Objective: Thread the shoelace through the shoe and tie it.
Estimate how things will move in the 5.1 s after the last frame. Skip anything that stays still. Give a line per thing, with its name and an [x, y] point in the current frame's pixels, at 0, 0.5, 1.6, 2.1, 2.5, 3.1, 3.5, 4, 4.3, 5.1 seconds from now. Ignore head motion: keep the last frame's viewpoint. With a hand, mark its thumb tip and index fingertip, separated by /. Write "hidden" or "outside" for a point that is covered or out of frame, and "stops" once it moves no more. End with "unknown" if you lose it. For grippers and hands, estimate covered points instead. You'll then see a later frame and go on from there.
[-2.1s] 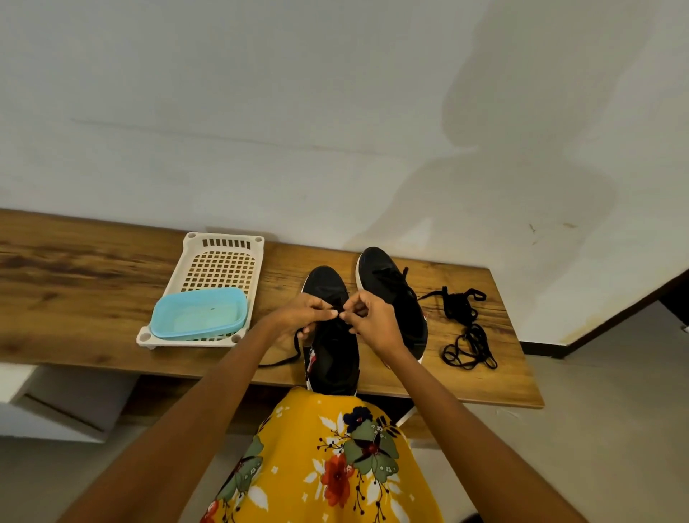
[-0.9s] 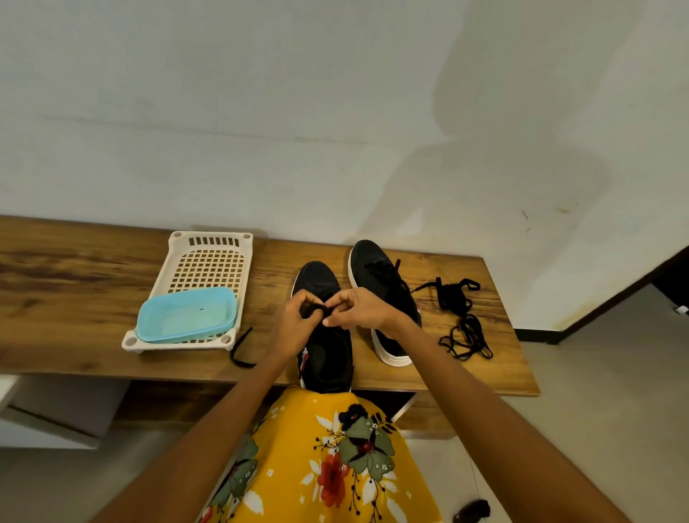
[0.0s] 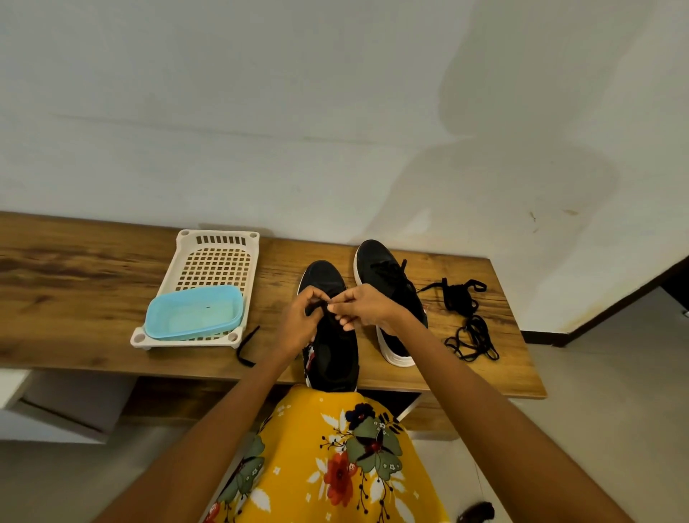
left hand: [322, 307]/[328, 301] [334, 313]/[336, 302] [276, 221]/[285, 240] [334, 307]/[336, 298] [335, 303]/[335, 302] [315, 285]/[316, 284] [320, 330]/[310, 337] [317, 290]/[333, 291] [315, 324]/[329, 312] [327, 338]/[324, 339]
right hand: [328, 307]/[327, 307] [351, 290]/[352, 296] [341, 311]/[339, 305] [340, 309]/[335, 308] [337, 307]/[335, 306] [329, 311]/[326, 302] [326, 304]/[332, 302] [325, 307]/[328, 308] [327, 306]/[329, 308] [330, 304]/[334, 316]

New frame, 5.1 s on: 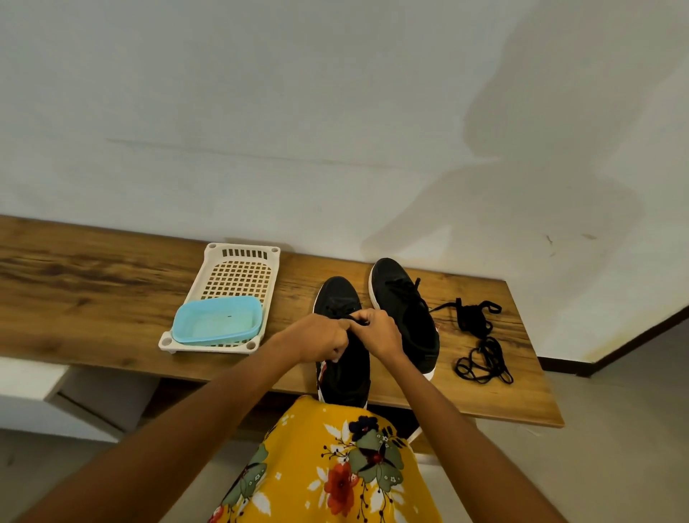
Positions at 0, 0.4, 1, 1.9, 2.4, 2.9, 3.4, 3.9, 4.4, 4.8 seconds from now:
left hand: [340, 350]/[336, 352] [348, 339]/[350, 339] [342, 323]/[349, 295] [347, 308]/[345, 314] [333, 307]/[328, 323] [334, 321]/[334, 321] [335, 320]/[334, 322] [327, 326]/[328, 326] [335, 318]/[334, 319] [330, 316]/[330, 320]
right hand: [344, 318]/[347, 330] [340, 318]/[344, 329] [345, 325]/[345, 329] [348, 316]/[353, 313] [345, 319]/[347, 315] [361, 319]/[360, 343] [352, 330]/[355, 331] [371, 332]/[374, 343] [359, 326]/[362, 337] [371, 325]/[372, 338]

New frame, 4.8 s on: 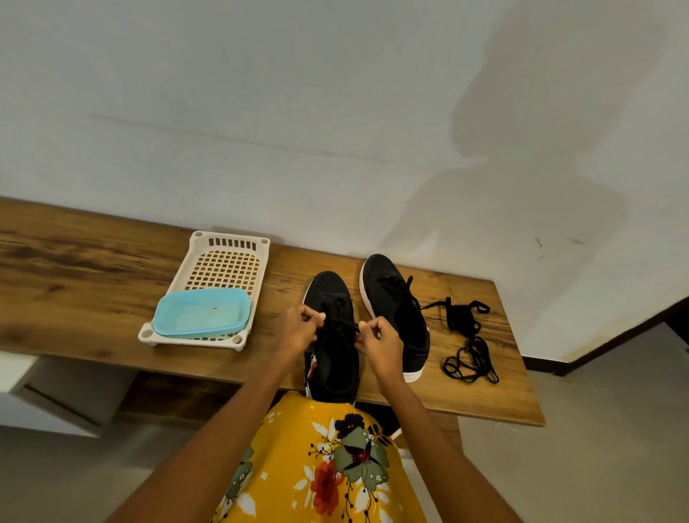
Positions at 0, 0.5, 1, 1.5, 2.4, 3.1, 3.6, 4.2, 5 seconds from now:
left hand: [321, 312]/[321, 316] [336, 320]/[337, 310] [337, 315]/[336, 309] [318, 300]/[323, 305] [319, 312]/[321, 315] [299, 299]/[304, 312] [328, 327]/[328, 329] [333, 305]/[329, 313] [323, 305]/[325, 309]
right hand: [363, 322]/[363, 335] [349, 334]/[349, 328] [347, 325]/[350, 317] [346, 323]/[350, 329] [355, 319]/[353, 330] [340, 319]/[339, 322] [342, 325]/[341, 326] stops

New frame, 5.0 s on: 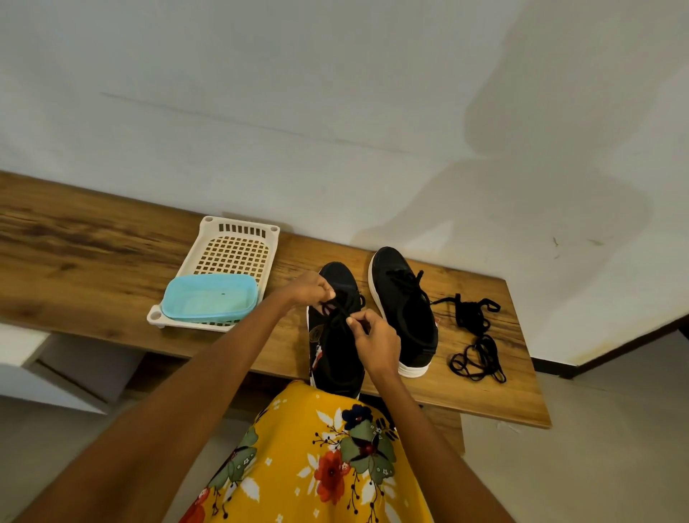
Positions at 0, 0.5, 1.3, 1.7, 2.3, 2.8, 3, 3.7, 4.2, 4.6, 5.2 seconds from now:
black sneaker with white sole: [336, 330] [336, 330] [336, 330] [336, 330] [336, 330] [336, 330] [336, 330] [336, 330] [345, 319] [346, 309] [351, 309]
black shoelace: [341, 308] [347, 308] [353, 314] [346, 316] [347, 315] [347, 316] [338, 311] [340, 309] [349, 289] stops
left hand: [331, 296]/[333, 300] [349, 294]/[338, 304] [357, 337]/[356, 307] [337, 322]/[338, 315] [344, 316]/[341, 304] [346, 310]/[346, 300] [328, 289]/[329, 305] [332, 298]/[325, 298] [331, 320]/[335, 302] [344, 315]/[333, 294] [373, 351]/[349, 312]
right hand: [350, 317]/[349, 320] [348, 317]/[348, 322] [361, 317]/[357, 316] [367, 320]/[355, 323] [348, 320]/[349, 321] [349, 326]/[357, 328] [347, 320]/[349, 319] [348, 316]/[350, 324] [375, 326]/[375, 309] [362, 311]/[367, 312] [402, 334]/[406, 319]

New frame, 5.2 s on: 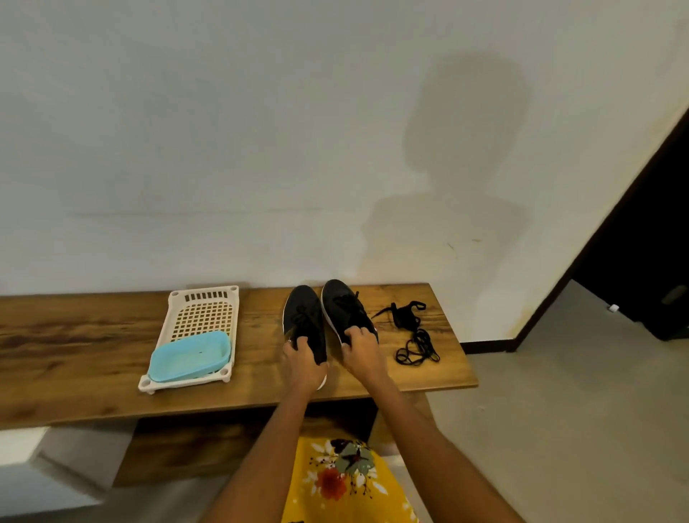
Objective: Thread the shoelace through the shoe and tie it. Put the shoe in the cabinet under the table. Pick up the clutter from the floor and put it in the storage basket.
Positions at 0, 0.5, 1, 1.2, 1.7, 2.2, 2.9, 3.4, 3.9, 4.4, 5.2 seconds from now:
black sneaker with white sole: [305, 332] [305, 322] [305, 324] [305, 321] [269, 351] [171, 474] [209, 454] [225, 433] stops
black sneaker with white sole: [349, 321] [349, 322] [347, 322] [346, 322] [328, 351] [260, 456] [254, 443] [262, 427] [262, 433] [269, 434] [269, 434]
left hand: [327, 358]/[304, 335] [324, 365]/[304, 347] [320, 368]/[313, 360] [321, 361]/[311, 356] [274, 404]/[267, 391] outside/[155, 522] [213, 491]/[207, 483] [230, 447]/[224, 441] [235, 443]/[226, 438] [221, 509]/[214, 498] outside
right hand: [344, 340]/[347, 329] [365, 368]/[366, 334] [355, 359]/[357, 346] [353, 356]/[354, 348] [331, 395]/[336, 379] outside/[266, 495] [245, 476]/[253, 463] [259, 436]/[267, 425] [259, 439]/[267, 424] [247, 496]/[240, 487] outside

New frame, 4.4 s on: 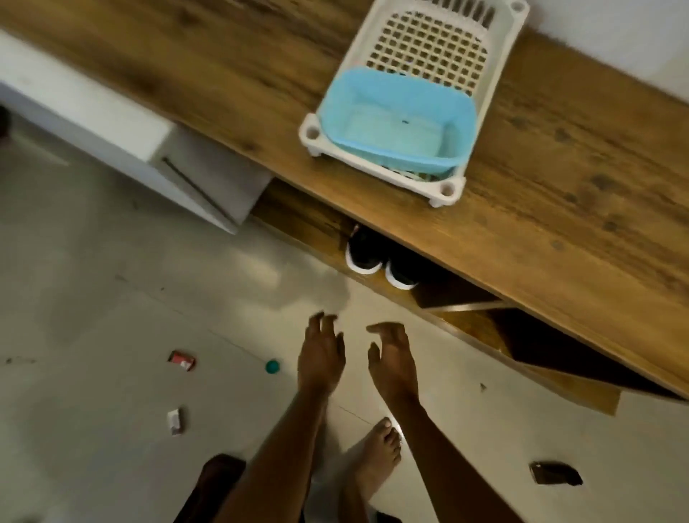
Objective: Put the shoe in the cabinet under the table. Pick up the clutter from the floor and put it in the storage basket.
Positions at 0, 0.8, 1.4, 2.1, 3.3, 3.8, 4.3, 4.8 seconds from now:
small green cap: [272, 367] [265, 377] [204, 340] [218, 248] [415, 39] [383, 61] [356, 7] hidden
small red packet: [182, 359] [182, 359] [175, 355] [185, 279] [367, 26] [362, 44] outside hidden
left hand: [339, 334]/[334, 314] [225, 399]/[221, 388] [175, 354]/[161, 362] [188, 276]/[170, 248] [366, 12]/[361, 23] [366, 38]/[364, 45] [209, 140]/[235, 164] [20, 486]/[43, 469]
right hand: [372, 343]/[366, 326] [264, 380]/[263, 367] [205, 349]/[202, 337] [212, 255]/[224, 234] [403, 57]/[408, 41] [377, 75]/[382, 61] [216, 113]/[226, 130] [61, 460]/[59, 459]

